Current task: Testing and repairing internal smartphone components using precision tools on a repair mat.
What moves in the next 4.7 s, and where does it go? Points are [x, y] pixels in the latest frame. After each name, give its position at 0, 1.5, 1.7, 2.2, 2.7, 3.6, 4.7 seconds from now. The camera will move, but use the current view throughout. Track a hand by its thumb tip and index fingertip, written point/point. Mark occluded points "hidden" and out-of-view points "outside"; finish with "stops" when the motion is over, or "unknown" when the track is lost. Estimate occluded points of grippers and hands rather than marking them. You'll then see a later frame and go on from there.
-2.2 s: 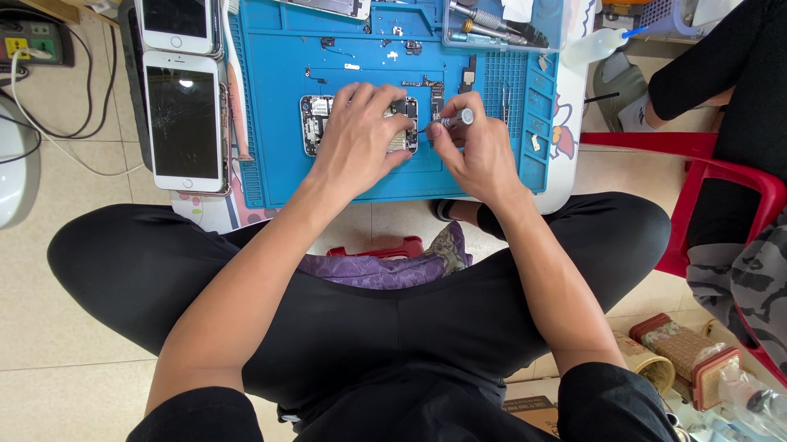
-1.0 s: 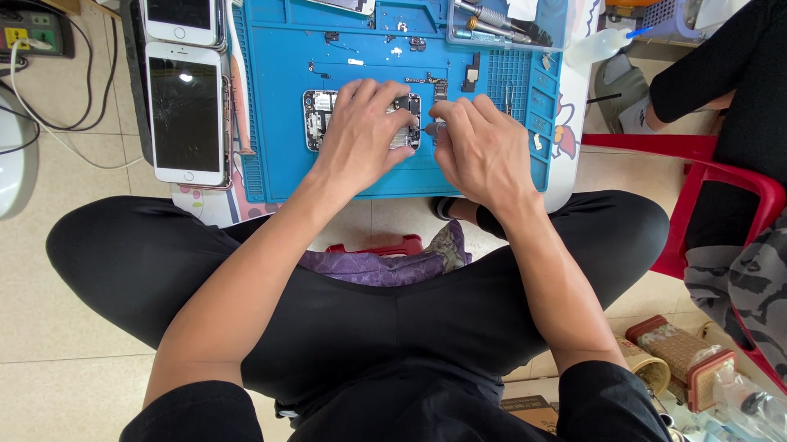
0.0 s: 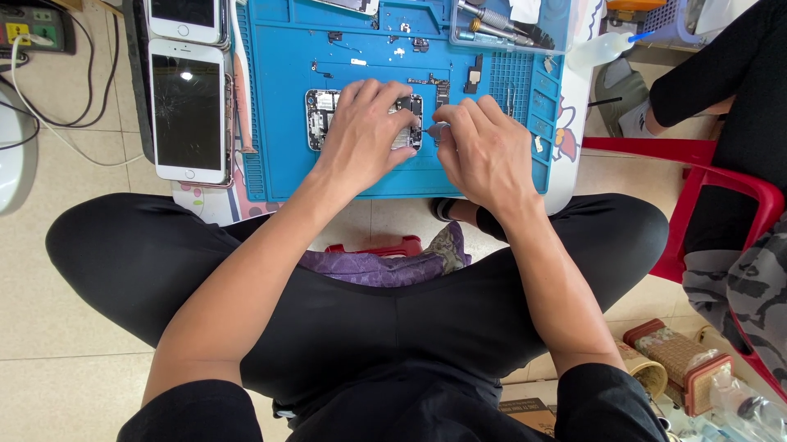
silver precision screwdriver: [438, 130] [447, 131] [447, 131] [450, 130] [458, 126] outside [517, 11]
curved metal tweezers: [510, 102] [510, 102] [510, 102] [510, 102] [510, 102] [510, 102] [551, 104]
left hand: [412, 153]/[411, 123] [414, 152]/[413, 120] [414, 153]/[413, 121] [418, 147]/[413, 122] [421, 135]/[413, 125] [425, 105]/[422, 99] [441, 111]/[428, 105]
right hand: [445, 123]/[443, 119] [446, 129]/[440, 123] [448, 131]/[441, 122] [452, 132]/[446, 119] [456, 131]/[457, 114] [531, 4]/outside [520, 118]/[530, 91]

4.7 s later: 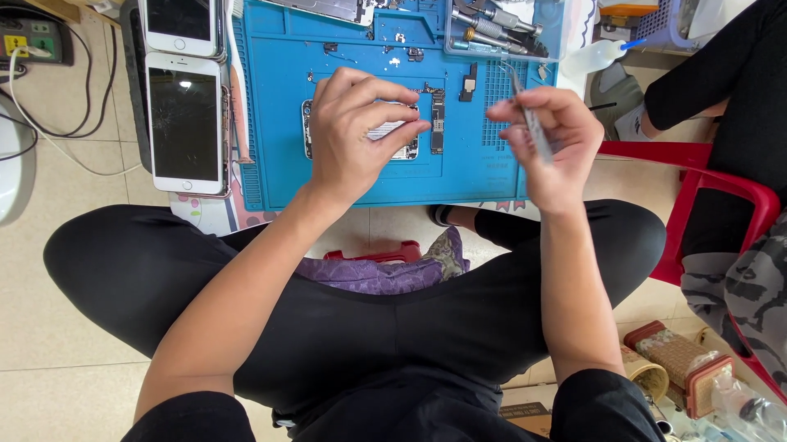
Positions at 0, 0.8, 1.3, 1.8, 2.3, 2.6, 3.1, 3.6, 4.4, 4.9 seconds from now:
curved metal tweezers: [531, 119] [486, 149] [480, 152] [483, 150] [480, 148] [431, 159] [395, 173] [395, 175] [404, 173] [405, 174]
left hand: [431, 121]/[418, 115] [439, 132]/[423, 128] [438, 131]/[423, 129] [432, 126]/[424, 124] [427, 128]/[420, 107] [390, 144]/[394, 110] [387, 151]/[394, 118] stops
right hand: [509, 127]/[518, 101] [471, 149]/[464, 143] [466, 150]/[459, 145] [469, 144]/[462, 142] [469, 145]/[461, 139] [422, 155]/[408, 169] [391, 173]/[383, 187] [390, 173]/[383, 188] [402, 170]/[397, 188] [402, 170]/[396, 188]

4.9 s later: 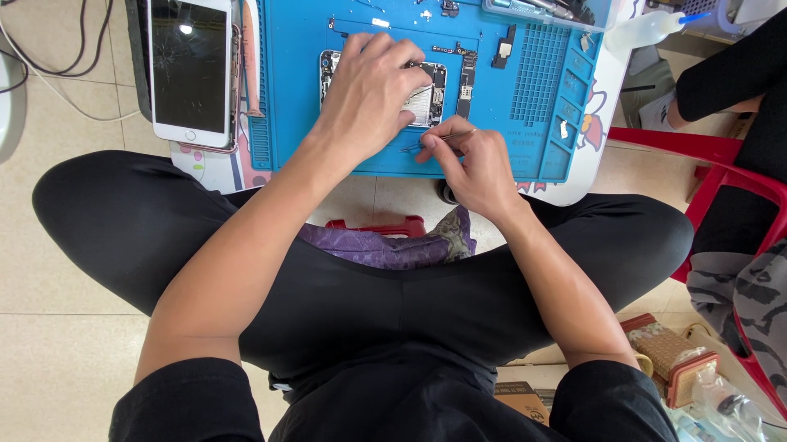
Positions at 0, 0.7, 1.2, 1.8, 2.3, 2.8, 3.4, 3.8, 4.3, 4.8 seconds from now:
curved metal tweezers: [443, 139] [429, 147] [433, 142] [427, 142] [418, 151] [418, 152] [596, 80] [564, 113] [582, 84] [582, 84]
left hand: [411, 115]/[424, 80] [412, 115]/[423, 79] [414, 115]/[425, 79] [412, 116]/[425, 79] [413, 116]/[424, 79] [414, 116]/[424, 80] [411, 112]/[425, 80] [421, 108]/[423, 83] [423, 102]/[424, 88] [431, 83]/[426, 79]
right hand: [428, 137]/[418, 157] [418, 150]/[409, 166] [421, 141]/[409, 155] [416, 140]/[407, 155] [405, 152]/[400, 156] [405, 152]/[401, 155] [551, 83]/[552, 64] [531, 116]/[532, 105] outside [612, 14]/[615, 16]

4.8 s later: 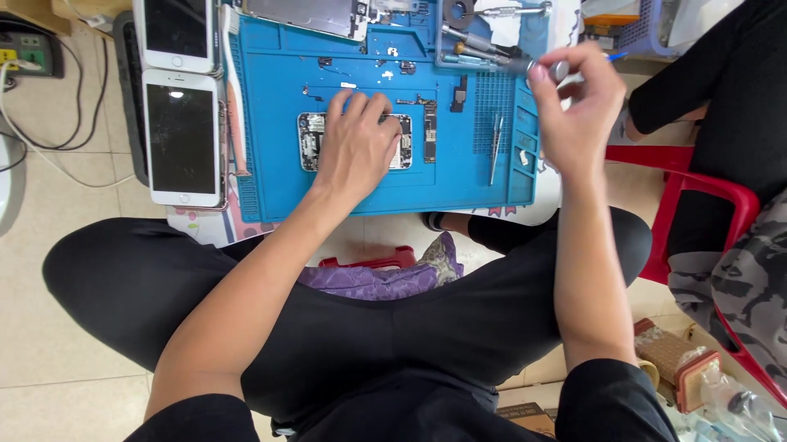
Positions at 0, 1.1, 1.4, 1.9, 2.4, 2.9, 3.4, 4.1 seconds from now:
silver precision screwdriver: [534, 69] [436, 131] [436, 132] [433, 125] [425, 127] [424, 129] [427, 130] [465, 124]
left hand: [398, 132]/[393, 128] [397, 131]/[394, 129] [396, 138]/[395, 133] [400, 166]/[395, 143] [397, 168]/[395, 142] [396, 167]/[395, 140] [397, 168]/[395, 141] [402, 152]/[399, 137]
right hand: [538, 66]/[540, 68] [422, 133]/[430, 124] [422, 134]/[432, 125] [417, 127]/[428, 105] [420, 124]/[420, 114] [426, 126]/[420, 116] [426, 126]/[424, 116] [451, 122]/[458, 101]

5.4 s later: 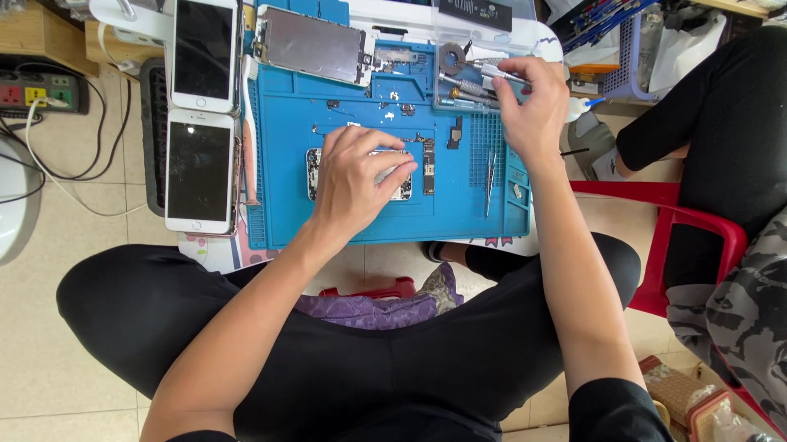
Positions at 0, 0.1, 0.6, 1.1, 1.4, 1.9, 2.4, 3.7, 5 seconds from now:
curved metal tweezers: [489, 182] [489, 182] [489, 188] [521, 182] [514, 171] [492, 178] [478, 178] [398, 235] [388, 241]
left hand: [415, 165]/[410, 158] [413, 162]/[411, 157] [414, 157]/[413, 160] [420, 161]/[418, 165] [420, 163]/[419, 168] [423, 173]/[423, 178] [424, 176]/[423, 180] [389, 192]/[389, 166] [391, 191]/[394, 165]
right hand: [500, 78]/[500, 69] [494, 81]/[494, 73] [490, 164]/[498, 166] [521, 152]/[515, 139] [484, 181]/[479, 170] [456, 174]/[453, 176] [454, 172]/[449, 178] [395, 225]/[394, 228] [384, 234]/[385, 234]

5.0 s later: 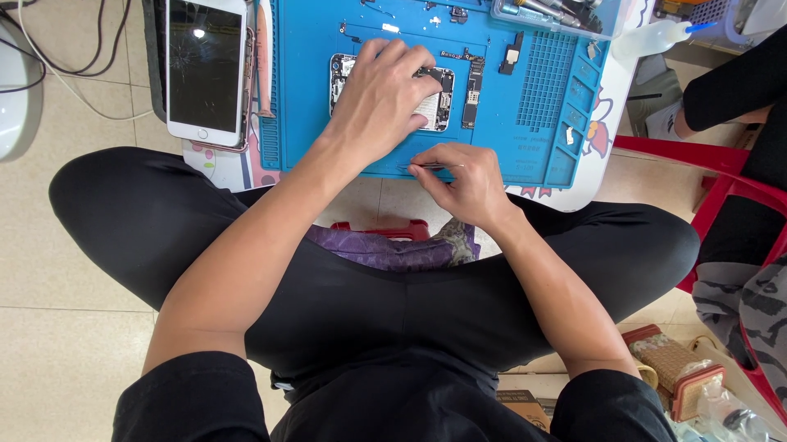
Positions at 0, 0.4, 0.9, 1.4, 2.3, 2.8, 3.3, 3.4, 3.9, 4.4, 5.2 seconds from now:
silver precision screwdriver: outside outside outside outside outside outside outside outside outside outside [529, 99]
curved metal tweezers: [433, 166] [431, 166] [429, 168] [434, 162] [430, 163] [434, 162] [596, 95] [576, 111] [550, 118] [545, 108] hidden
left hand: [424, 117]/[434, 84] [423, 118]/[433, 86] [423, 117]/[431, 86] [425, 117]/[433, 86] [425, 117]/[432, 87] [426, 115]/[433, 86] [431, 117]/[435, 87] [431, 116]/[437, 86] [433, 116]/[439, 89] [435, 96]/[439, 89] [436, 102]/[435, 95]
right hand: [412, 166]/[413, 165] [410, 167]/[410, 165] [407, 168]/[408, 165] [412, 163]/[416, 160] [408, 163]/[410, 162] [409, 163]/[412, 159] [557, 99]/[578, 66] [555, 114]/[570, 80] [532, 148]/[545, 107] outside [519, 95]/[524, 90]

